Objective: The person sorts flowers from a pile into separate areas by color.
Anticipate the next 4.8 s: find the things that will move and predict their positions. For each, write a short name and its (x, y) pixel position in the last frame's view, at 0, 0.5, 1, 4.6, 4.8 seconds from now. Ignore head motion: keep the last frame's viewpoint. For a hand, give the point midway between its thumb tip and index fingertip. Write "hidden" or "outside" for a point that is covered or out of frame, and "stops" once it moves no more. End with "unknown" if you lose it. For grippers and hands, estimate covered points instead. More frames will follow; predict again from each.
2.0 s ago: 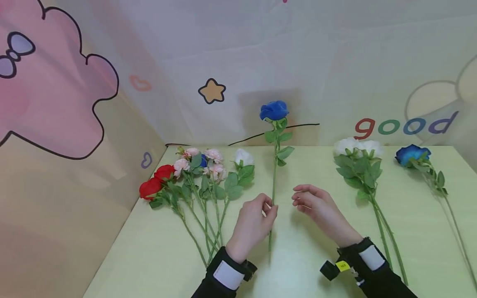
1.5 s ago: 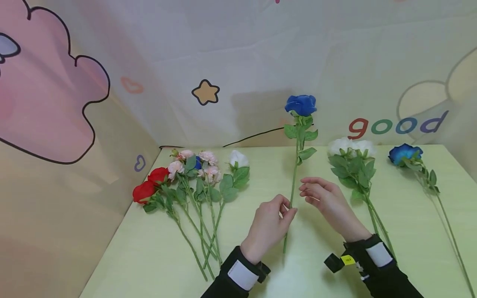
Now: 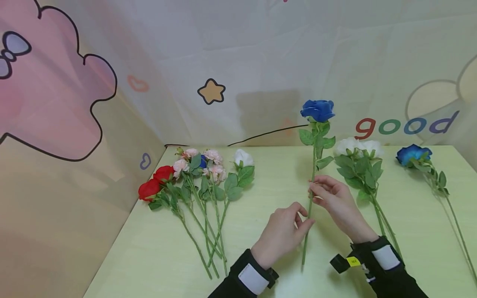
solid blue rose: (313, 175) (310, 181) (342, 190) (431, 202) (431, 202)
left hand: (308, 213) (297, 204) (289, 200) stops
right hand: (308, 181) (311, 182) (339, 187) (421, 190) (409, 186)

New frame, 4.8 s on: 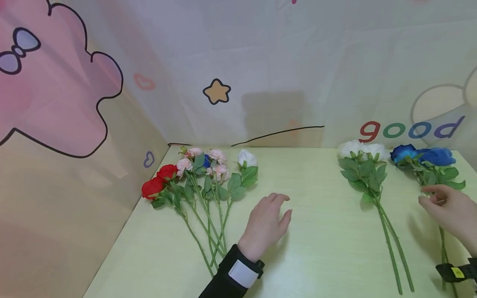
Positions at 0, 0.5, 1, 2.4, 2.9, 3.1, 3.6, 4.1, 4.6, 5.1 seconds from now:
pale pink flower sprig: (220, 205) (220, 205) (220, 205) (219, 206) (220, 205) (221, 204) (221, 203) (225, 196) (254, 191) (285, 187)
left hand: (289, 201) (281, 200) (264, 200) (225, 220) (222, 222) (221, 221) (225, 217) (231, 210) (260, 203) (288, 203)
right hand: (414, 190) (382, 181) (349, 178) (266, 198) (263, 202) (263, 201) (265, 201) (270, 198) (288, 197) (296, 192)

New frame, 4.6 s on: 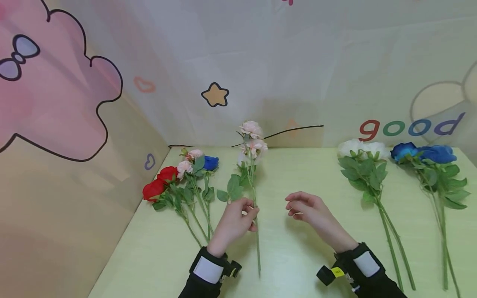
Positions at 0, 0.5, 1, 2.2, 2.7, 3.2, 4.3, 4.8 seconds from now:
pale pink flower sprig: (254, 192) (285, 187) (295, 196) (321, 202) (322, 205) (315, 208) stops
left hand: (260, 204) (288, 204) (296, 212) (281, 197) stops
right hand: (288, 197) (296, 192) (294, 193) (315, 194) (319, 197) (318, 200) (314, 206) (316, 195)

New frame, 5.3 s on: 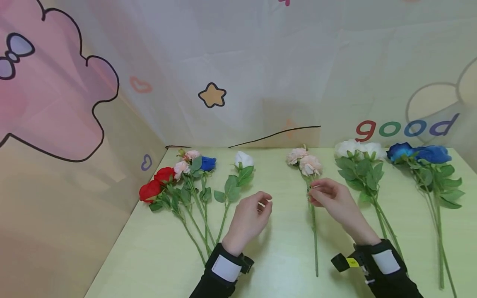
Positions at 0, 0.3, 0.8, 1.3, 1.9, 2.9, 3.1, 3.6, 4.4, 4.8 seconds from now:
white rose: (227, 207) (227, 207) (227, 207) (227, 207) (227, 207) (228, 204) (228, 203) (232, 188) (289, 169) (293, 173)
left hand: (273, 198) (265, 200) (234, 203) (224, 220) (225, 228) (224, 228) (227, 224) (237, 212) (292, 200) (296, 204)
right hand: (308, 185) (303, 184) (281, 187) (262, 194) (262, 197) (267, 194) (268, 194) (272, 192) (298, 182) (294, 184)

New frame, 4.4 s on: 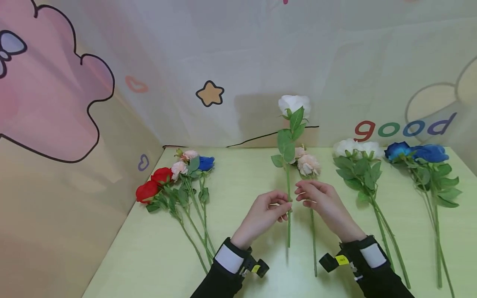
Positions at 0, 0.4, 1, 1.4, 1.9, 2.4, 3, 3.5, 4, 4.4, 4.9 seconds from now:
white rose: (288, 170) (292, 173) (297, 177) (301, 177) (322, 179) (373, 184) (386, 195) (380, 202) (383, 201) (385, 200) (385, 188)
left hand: (291, 200) (294, 204) (298, 209) (299, 209) (292, 202) (302, 199) (304, 200) stops
right hand: (297, 182) (293, 184) (293, 186) (298, 185) (317, 186) (366, 191) (379, 202) (374, 206) (374, 209) (379, 204) (372, 194)

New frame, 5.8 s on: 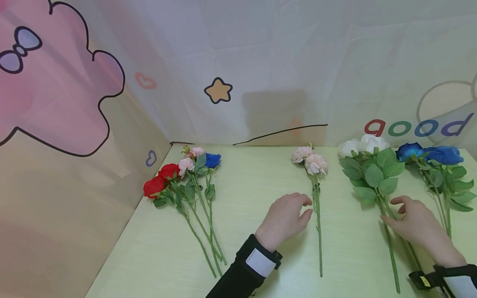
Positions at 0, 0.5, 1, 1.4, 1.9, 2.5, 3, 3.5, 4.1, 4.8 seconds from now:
left hand: (310, 204) (310, 204) (307, 203) (296, 198) (275, 189) (248, 186) (225, 201) (205, 215) (194, 229) (191, 230)
right hand: (381, 205) (379, 211) (380, 207) (363, 199) (328, 186) (297, 189) (268, 196) (259, 201) (250, 210) (234, 219)

